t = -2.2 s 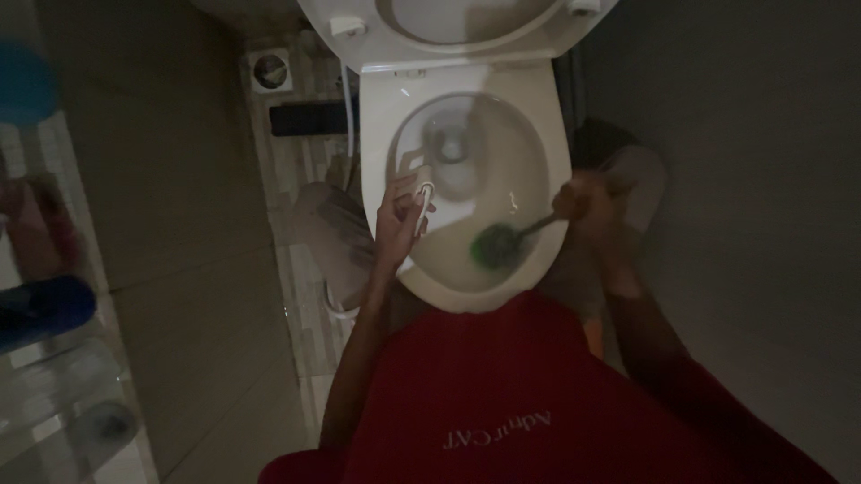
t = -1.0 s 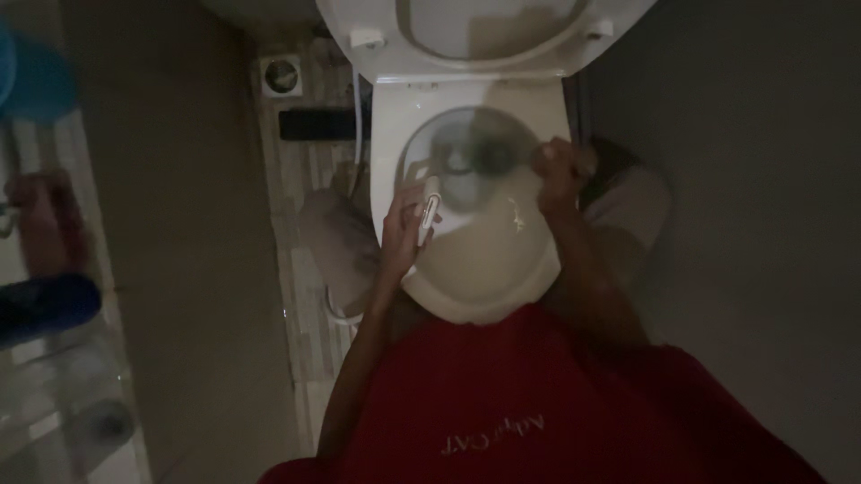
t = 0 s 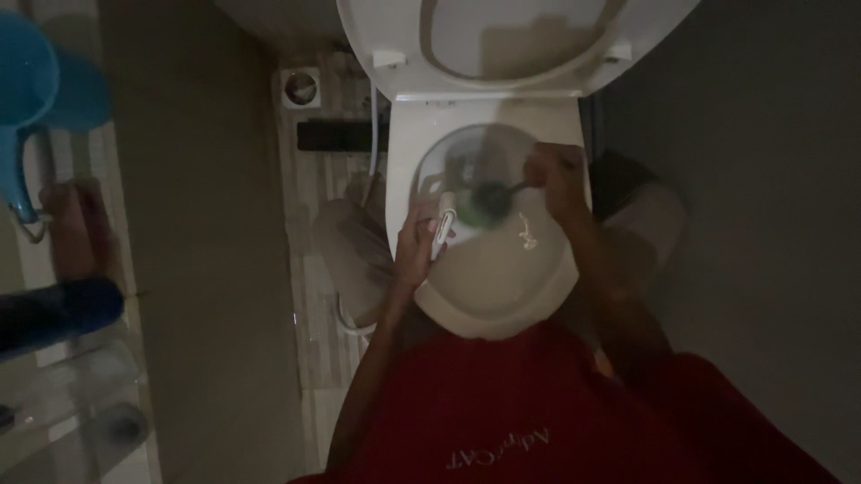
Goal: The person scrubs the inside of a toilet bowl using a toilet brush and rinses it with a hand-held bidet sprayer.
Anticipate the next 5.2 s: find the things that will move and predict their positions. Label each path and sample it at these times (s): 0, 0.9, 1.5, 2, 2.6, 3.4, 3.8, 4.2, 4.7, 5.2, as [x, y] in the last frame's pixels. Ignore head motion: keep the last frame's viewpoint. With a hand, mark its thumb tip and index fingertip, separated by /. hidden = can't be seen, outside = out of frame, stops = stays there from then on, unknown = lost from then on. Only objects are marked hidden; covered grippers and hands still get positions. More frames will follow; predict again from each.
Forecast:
toilet brush with green bristles: [514, 190] [496, 179] [505, 174] [564, 232] [500, 168] [497, 147] [511, 225] [477, 163] [555, 256] [483, 182]
left hand: [435, 219]/[438, 206] [440, 218]/[445, 208] [440, 222]/[445, 207] [442, 225]/[442, 207] [418, 213]/[429, 201] [427, 215]/[431, 202] [421, 212]/[425, 196] [421, 214]/[428, 205] stops
right hand: [543, 146]/[555, 172] [534, 148]/[539, 175] [554, 161]/[552, 190] [614, 228]/[608, 250] [569, 168]/[560, 194] [568, 125]/[560, 155] [595, 171]/[598, 197] [558, 134]/[556, 164] [609, 204]/[612, 229] [546, 163]/[545, 190]

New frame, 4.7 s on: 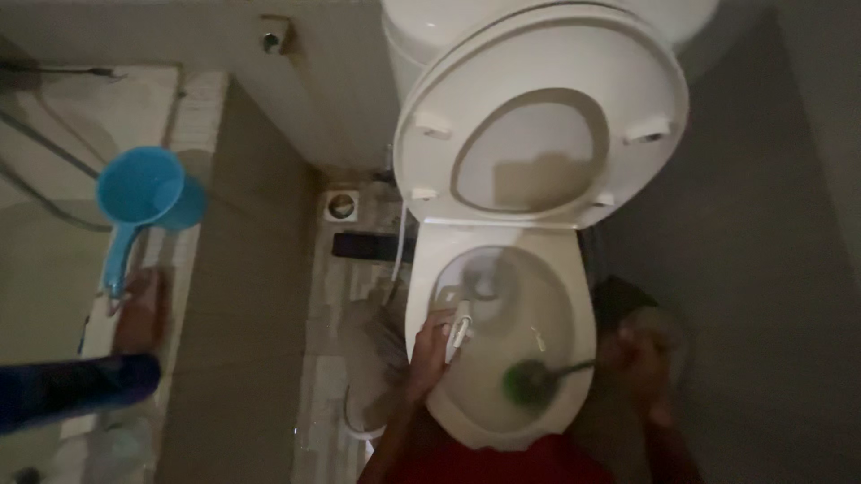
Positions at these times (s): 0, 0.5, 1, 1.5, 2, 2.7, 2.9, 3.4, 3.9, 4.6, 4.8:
toilet brush with green bristles: [564, 371] [499, 297] [574, 322] [510, 335] [549, 271] [577, 301] [521, 273] [564, 319] [512, 323] [510, 324] [530, 388]
right hand: [610, 326]/[615, 349] [553, 286]/[553, 309] [616, 270]/[610, 291] [561, 304]/[567, 328] [606, 254]/[590, 274] [638, 267]/[633, 286] [589, 260]/[582, 279] [613, 291]/[616, 307] [563, 301]/[568, 322] [570, 298]/[573, 321] [584, 337]/[598, 356]

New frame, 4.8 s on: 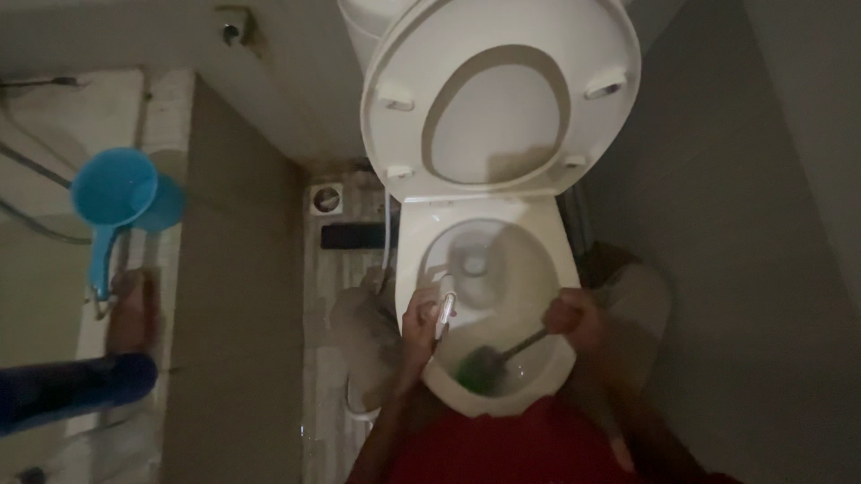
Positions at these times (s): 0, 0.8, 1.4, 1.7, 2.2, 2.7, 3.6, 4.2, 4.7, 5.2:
toilet brush with green bristles: [517, 348] [502, 322] [494, 245] [516, 297] [508, 247] [557, 298] [556, 276] [538, 326] [526, 341] [558, 366]
left hand: [437, 304]/[439, 292] [420, 301]/[435, 288] [433, 298]/[443, 288] [432, 299]/[442, 289] [433, 295]/[445, 287] [438, 298]/[445, 289] [432, 301]/[444, 292] [434, 302]/[447, 293] [450, 306]/[450, 292] [468, 314]/[457, 294]
right hand: [565, 295]/[580, 312] [555, 280]/[563, 301] [560, 223]/[557, 242] [568, 268]/[574, 288] [563, 238]/[562, 255] [618, 291]/[619, 312] [610, 248]/[605, 268] [571, 336]/[570, 350] [565, 345]/[552, 361] [619, 402]/[605, 401]

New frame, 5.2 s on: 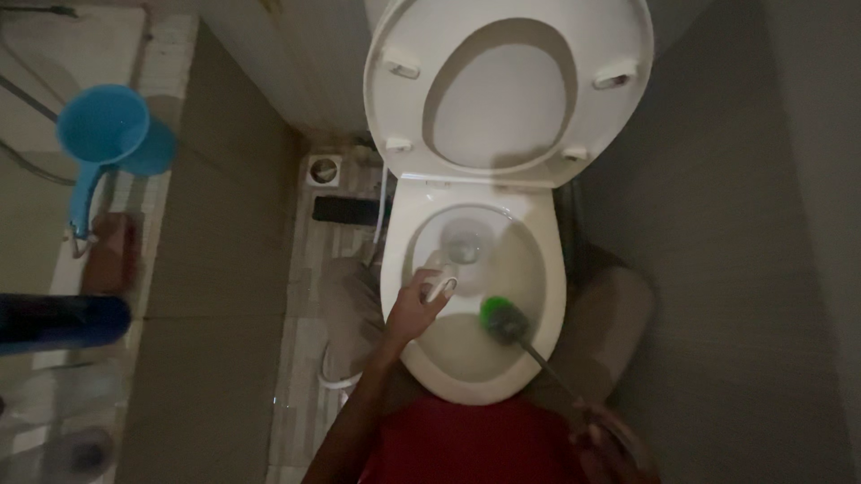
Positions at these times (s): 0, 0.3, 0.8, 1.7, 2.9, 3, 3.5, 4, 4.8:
toilet brush with green bristles: [533, 354] [527, 357] [491, 340] [470, 269] [461, 302] [462, 298] [475, 282] [486, 276] [478, 290]
left hand: [449, 294]/[441, 273] [451, 298]/[439, 274] [436, 284]/[437, 270] [403, 276]/[420, 269] [415, 277]/[425, 268] stops
right hand: [589, 394]/[576, 392] [576, 405]/[564, 397] [542, 395]/[529, 380] [507, 320]/[499, 301] [508, 347]/[503, 329] [512, 341]/[505, 325] [511, 339]/[508, 323] [515, 319]/[514, 309] [532, 344]/[528, 327]

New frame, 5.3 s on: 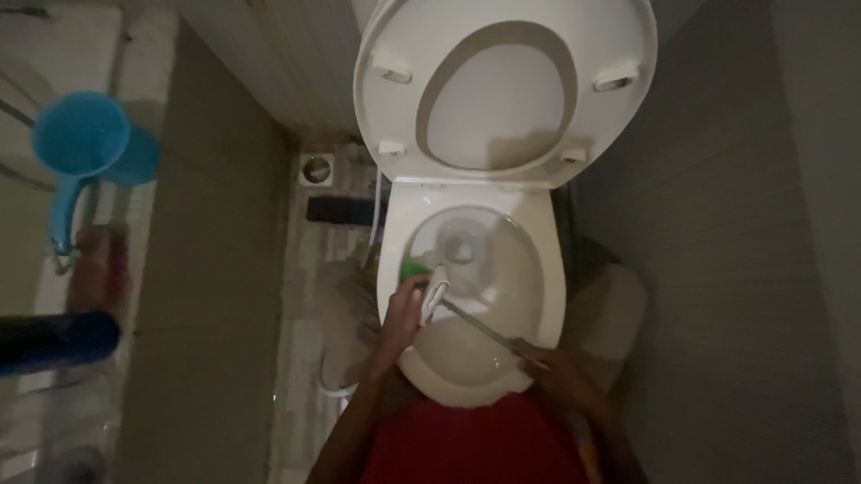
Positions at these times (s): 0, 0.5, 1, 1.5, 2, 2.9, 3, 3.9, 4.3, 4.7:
toilet brush with green bristles: [467, 317] [466, 316] [462, 311] [466, 310] [463, 315] [470, 287] [464, 311] [469, 292] [465, 320] [478, 350]
left hand: [417, 289]/[431, 280] [421, 292]/[430, 282] [441, 300]/[432, 281] [441, 305]/[431, 283] [441, 302]/[432, 282] [441, 300]/[432, 283] [439, 301]/[431, 284] [426, 295]/[429, 288] stops
right hand: [523, 361]/[513, 344] [516, 356]/[504, 338] [511, 355]/[501, 334] [508, 354]/[503, 337] [509, 360]/[502, 345] [502, 337]/[500, 317] [508, 360]/[502, 339] [508, 340]/[504, 325] [513, 364]/[506, 347] [530, 384]/[512, 366]

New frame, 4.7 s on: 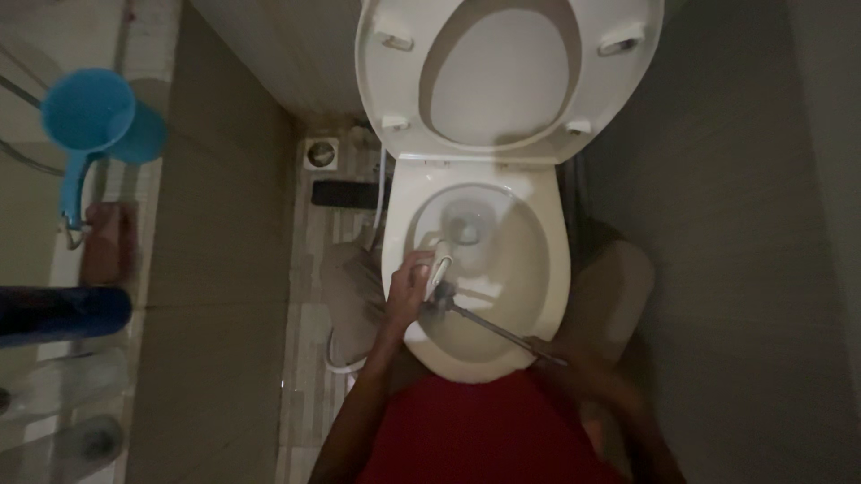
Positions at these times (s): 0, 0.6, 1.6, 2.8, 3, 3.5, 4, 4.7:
toilet brush with green bristles: [480, 320] [482, 325] [481, 315] [495, 347] [466, 292] [464, 308] [484, 325] [468, 290]
left hand: [425, 265]/[432, 254] [424, 266]/[432, 257] [419, 267]/[428, 259] [440, 280]/[431, 276] [436, 284]/[431, 273] stops
right hand: [532, 352]/[514, 335] [543, 361]/[526, 342] [536, 345]/[516, 327] [520, 365]/[509, 348] [503, 319]/[499, 301] [524, 343]/[516, 334] [548, 352]/[531, 335] [514, 319]/[504, 304]

